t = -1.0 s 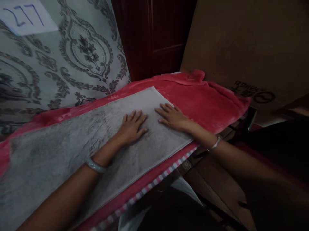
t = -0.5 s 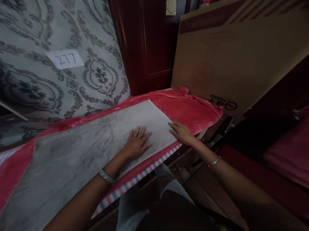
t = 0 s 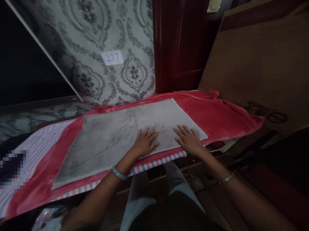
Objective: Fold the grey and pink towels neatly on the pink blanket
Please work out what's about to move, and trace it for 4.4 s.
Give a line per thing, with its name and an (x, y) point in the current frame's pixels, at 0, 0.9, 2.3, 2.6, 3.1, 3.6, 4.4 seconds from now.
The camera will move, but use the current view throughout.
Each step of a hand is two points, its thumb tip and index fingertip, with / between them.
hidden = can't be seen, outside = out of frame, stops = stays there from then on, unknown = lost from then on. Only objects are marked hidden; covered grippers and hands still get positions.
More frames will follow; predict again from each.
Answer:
left hand: (157, 143)/(158, 133) (100, 159)/(95, 149) (106, 137)/(102, 132) (97, 137)/(96, 133) (106, 128)/(106, 123) (108, 127)/(107, 123) (106, 144)/(104, 136)
right hand: (176, 138)/(173, 129) (136, 136)/(136, 128) (172, 112)/(174, 109) (132, 123)/(131, 117) (115, 130)/(114, 124) (170, 107)/(173, 104) (128, 144)/(126, 134)

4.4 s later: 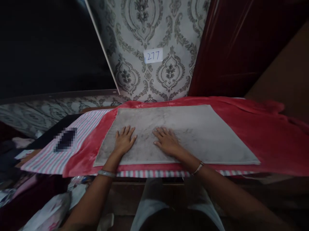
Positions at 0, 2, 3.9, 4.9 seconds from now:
grey towel: (170, 132) (172, 134) (177, 136) (189, 134)
left hand: (135, 137)/(134, 129) (101, 159)/(101, 161) (107, 145)/(104, 150) (180, 155)/(183, 149)
right hand: (156, 142)/(154, 132) (185, 153)/(181, 141) (181, 149)/(178, 139) (191, 139)/(187, 131)

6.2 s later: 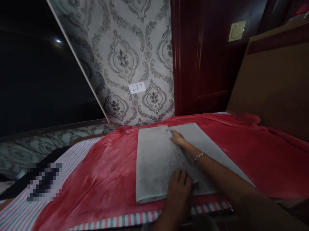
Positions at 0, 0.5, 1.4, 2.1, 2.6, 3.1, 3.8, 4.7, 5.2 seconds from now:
left hand: (187, 182)/(191, 179) (191, 186)/(196, 182) (196, 193)/(198, 190) (163, 176)/(161, 158) (151, 138)/(152, 134) (154, 135)/(148, 131) (156, 135)/(151, 131) (154, 134)/(151, 130) (182, 157)/(178, 145)
right hand: (170, 138)/(168, 131) (173, 137)/(172, 131) (172, 138)/(172, 133) (161, 137)/(162, 128) (160, 141)/(163, 134) (160, 140)/(163, 133) (162, 133)/(164, 127) (194, 160)/(191, 150) (229, 162)/(227, 154)

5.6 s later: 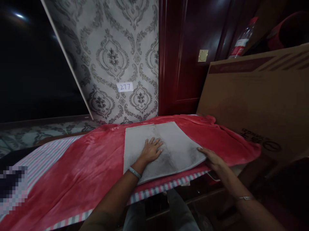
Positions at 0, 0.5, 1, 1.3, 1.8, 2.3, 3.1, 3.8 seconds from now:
left hand: (162, 150)/(163, 142) (162, 151)/(164, 143) (127, 152)/(127, 154) (124, 150)/(124, 157) (130, 145)/(127, 151) (129, 149)/(128, 153) (131, 188)/(131, 179) (127, 190)/(129, 181)

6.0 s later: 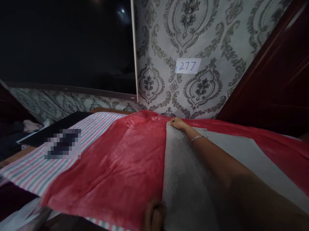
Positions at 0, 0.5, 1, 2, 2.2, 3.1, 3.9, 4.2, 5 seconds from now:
grey towel: (220, 180) (234, 186) (234, 186) (234, 186) (234, 186) (217, 170) (221, 180) (216, 177) (218, 177)
right hand: (166, 124)/(170, 127) (169, 128)/(170, 122) (164, 143)/(168, 134) (203, 203)/(194, 179) (217, 206)/(207, 181) outside outside outside outside

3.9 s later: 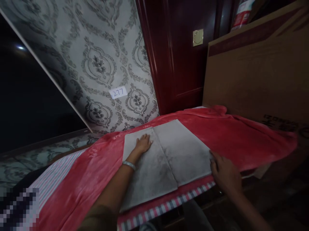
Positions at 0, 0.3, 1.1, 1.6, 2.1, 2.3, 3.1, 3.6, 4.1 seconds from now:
grey towel: (163, 159) (164, 159) (165, 158) (165, 159) (165, 159) (165, 159) (160, 159) (148, 165) (149, 161)
left hand: (151, 141)/(150, 136) (149, 131)/(149, 130) (150, 127)/(150, 129) (149, 128)/(149, 129) (150, 128)/(149, 127) (152, 131)/(152, 129) (144, 137)/(146, 138) (138, 144)/(138, 142) (139, 146)/(140, 138)
right hand: (212, 159)/(210, 152) (212, 160)/(210, 153) (213, 160)/(211, 153) (215, 160)/(211, 153) (214, 160)/(211, 153) (214, 160)/(212, 153) (195, 148)/(192, 140) (153, 185)/(143, 176) (147, 184)/(142, 183)

